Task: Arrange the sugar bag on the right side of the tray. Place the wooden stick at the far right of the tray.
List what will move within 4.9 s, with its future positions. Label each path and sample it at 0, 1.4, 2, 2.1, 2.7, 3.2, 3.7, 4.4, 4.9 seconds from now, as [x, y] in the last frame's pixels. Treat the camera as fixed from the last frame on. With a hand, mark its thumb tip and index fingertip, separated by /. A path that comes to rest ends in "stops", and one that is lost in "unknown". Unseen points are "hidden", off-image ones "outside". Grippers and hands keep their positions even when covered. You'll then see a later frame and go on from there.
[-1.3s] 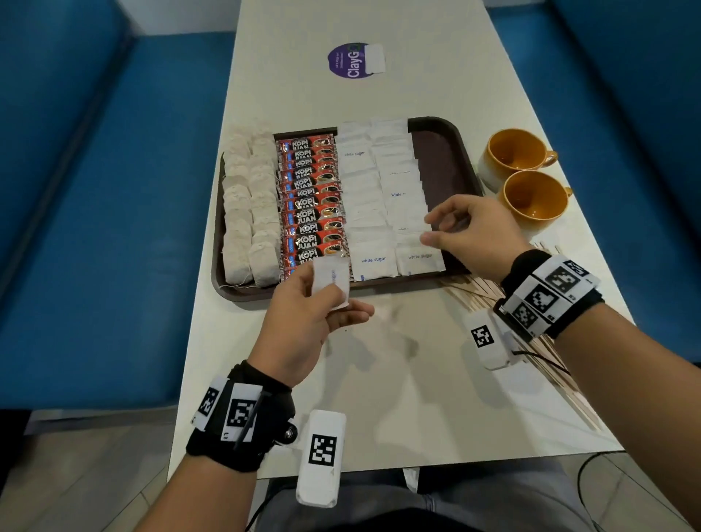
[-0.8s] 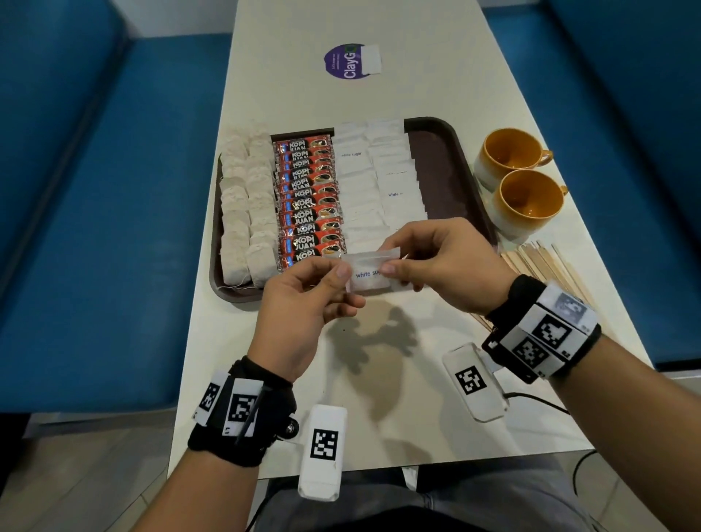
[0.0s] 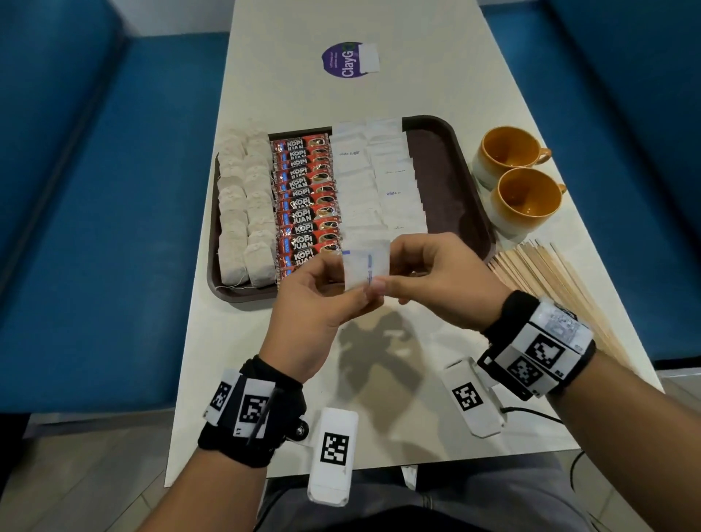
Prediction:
white sugar packet: [366, 267] [375, 249] [370, 260] stops
bundle of wooden sticks: [553, 294] [553, 294] [553, 294] [553, 294] [554, 308] [552, 300] [546, 320] [546, 352] [528, 340]
left hand: [376, 294]/[362, 271] [339, 261]/[339, 254] [366, 285]/[366, 270] [365, 278]/[369, 265] [478, 339]/[470, 281] [483, 354]/[486, 299] [486, 351]/[525, 284] [486, 343]/[493, 309] [475, 336]/[480, 319]
right hand: [373, 283]/[375, 270] [388, 249]/[394, 231] [375, 263]/[384, 238] [386, 240]/[397, 226] [523, 303]/[573, 287] [486, 329]/[543, 283] [519, 335]/[525, 297] [533, 387]/[536, 325] [514, 361]/[513, 329]

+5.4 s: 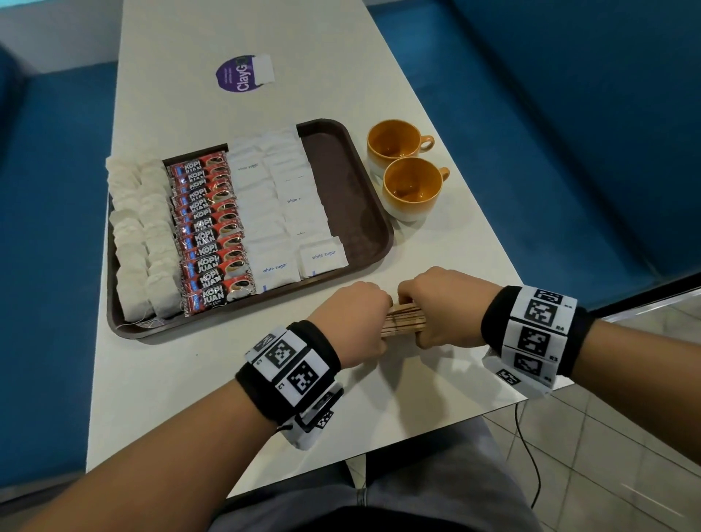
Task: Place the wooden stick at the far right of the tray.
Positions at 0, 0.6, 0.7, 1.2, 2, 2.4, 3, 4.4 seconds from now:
bundle of wooden sticks: [403, 319] [398, 317] [394, 317] [377, 303] [207, 299] [158, 268] [131, 242] [87, 270]
left hand: [382, 333]/[381, 322] [385, 330]/[385, 320] [382, 329]/[382, 322] [379, 325]/[378, 306] [327, 310]/[302, 314] [292, 266]/[267, 277] [235, 203]/[229, 229] [253, 243]/[255, 240]
right hand: [415, 337]/[408, 314] [409, 338]/[408, 324] [404, 337]/[406, 323] [386, 327]/[382, 306] [268, 174]/[264, 214] [268, 165]/[266, 138] [313, 211]/[284, 247] [273, 283]/[264, 238]

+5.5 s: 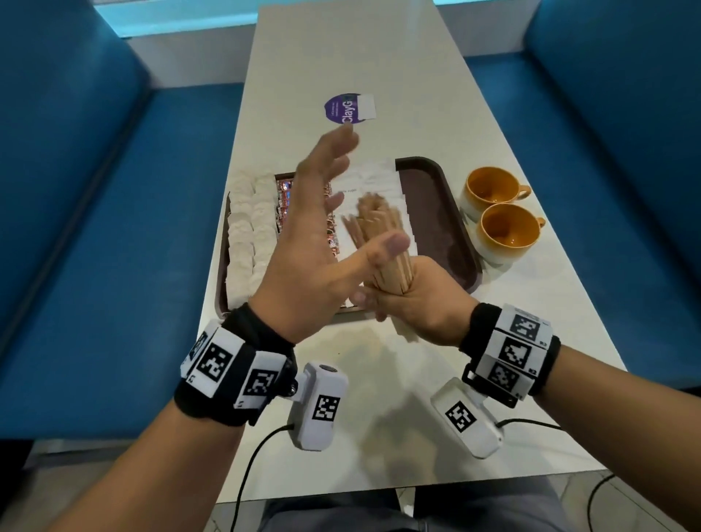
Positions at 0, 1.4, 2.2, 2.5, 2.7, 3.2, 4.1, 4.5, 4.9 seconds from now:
bundle of wooden sticks: [388, 261] [378, 300] [415, 209] [424, 194] [427, 191] [418, 200] [422, 207] [425, 200] [432, 200]
left hand: [398, 234]/[352, 143] [392, 250]/[400, 236] [335, 212]/[319, 182] [288, 331]/[281, 279] [275, 356]/[270, 320] [268, 352]/[265, 322] [306, 324]/[302, 312] [416, 250]/[422, 241] [437, 262]/[427, 268]
right hand: [343, 292]/[365, 297] [353, 311]/[354, 308] [395, 223]/[399, 214] [416, 208]/[427, 204] [417, 208]/[423, 202] [415, 205]/[424, 202] [408, 192]/[422, 173] [444, 254]/[446, 253] [451, 279]/[446, 275]

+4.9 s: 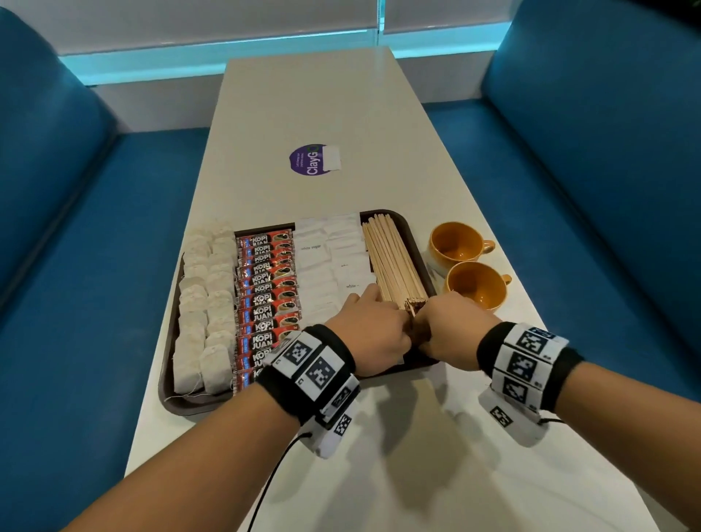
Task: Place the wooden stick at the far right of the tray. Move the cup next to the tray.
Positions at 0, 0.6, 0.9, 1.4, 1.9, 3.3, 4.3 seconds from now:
white sugar packet: [329, 358] [329, 358] [329, 358] [329, 358] [329, 358] [329, 358] [314, 299]
bundle of wooden sticks: [394, 263] [394, 261] [394, 260] [390, 258] [386, 253] [391, 263] [373, 224]
brown tray with sachets: [303, 305] [303, 305] [303, 305] [303, 305] [303, 305] [305, 304] [298, 254]
left hand: [403, 330]/[394, 333] [403, 328]/[394, 325] [404, 325]/[399, 317] [404, 328]/[395, 314] [387, 304]/[380, 262] [222, 391]/[225, 378] [188, 341]/[202, 336]
right hand: [420, 344]/[415, 338] [412, 333]/[416, 332] [409, 326]/[414, 322] [405, 331]/[410, 317] [393, 307]/[387, 268] [423, 355]/[418, 341] [380, 302]/[376, 300]

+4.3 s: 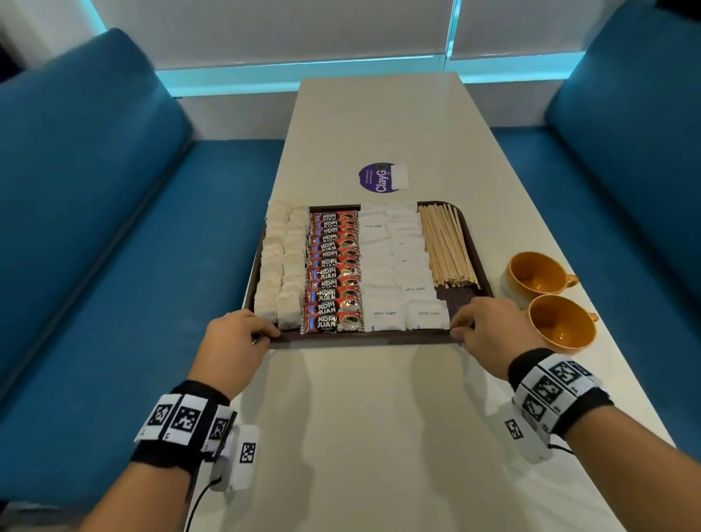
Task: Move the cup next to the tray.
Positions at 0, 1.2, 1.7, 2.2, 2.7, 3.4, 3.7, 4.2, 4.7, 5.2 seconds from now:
white sugar packet: [384, 315] [372, 273] [374, 272] [374, 272] [374, 272] [374, 272] [374, 272] hidden hidden hidden
bundle of wooden sticks: [447, 246] [433, 214] [464, 192] stops
brown tray with sachets: [368, 269] [361, 236] stops
orange and cream cup: [535, 279] [535, 279] [535, 279] [529, 269] [503, 231] [499, 216] [501, 211] [493, 201] [485, 188] [479, 181]
orange and cream cup: [560, 327] [560, 327] [560, 327] [560, 317] [521, 268] [514, 253] [511, 253] [511, 253] [509, 252] [506, 241]
left hand: [264, 341]/[277, 338] [286, 275]/[293, 275] [533, 313]/[538, 299] [556, 327]/[549, 322] [516, 277]/[513, 276] [502, 233]/[503, 227] [471, 240]/[491, 228] [476, 217]/[480, 210] [475, 214]/[484, 197] [472, 210]/[468, 201]
right hand: [454, 326]/[448, 323] [434, 276]/[431, 271] [586, 290]/[585, 279] [552, 280]/[552, 280] [527, 234]/[522, 235] [520, 219]/[516, 219] [521, 212]/[517, 209] [510, 268]/[516, 225] [504, 262]/[514, 227] [502, 251]/[517, 223]

